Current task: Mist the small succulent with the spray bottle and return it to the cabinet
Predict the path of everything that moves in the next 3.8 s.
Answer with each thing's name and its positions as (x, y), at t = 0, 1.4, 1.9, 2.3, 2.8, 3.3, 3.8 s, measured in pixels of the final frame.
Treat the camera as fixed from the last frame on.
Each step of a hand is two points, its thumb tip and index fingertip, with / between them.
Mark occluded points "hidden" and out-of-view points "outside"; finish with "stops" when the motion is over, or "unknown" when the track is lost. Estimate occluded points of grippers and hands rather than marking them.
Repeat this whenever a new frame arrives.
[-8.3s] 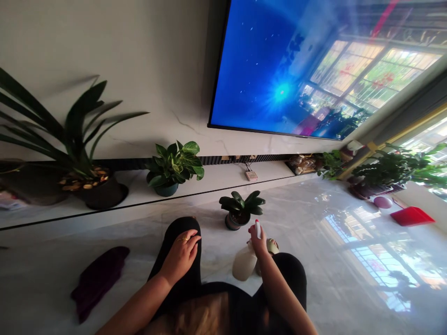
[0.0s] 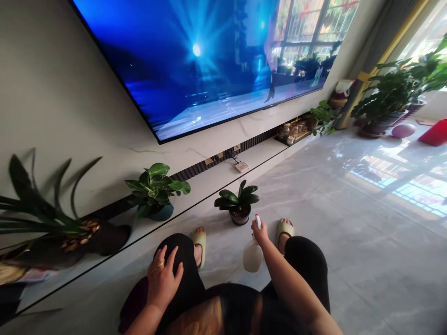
left hand: (178, 261)/(176, 248) (179, 273)/(178, 253) (182, 275)/(179, 255) (176, 272)/(177, 254) (178, 259)/(177, 247) stops

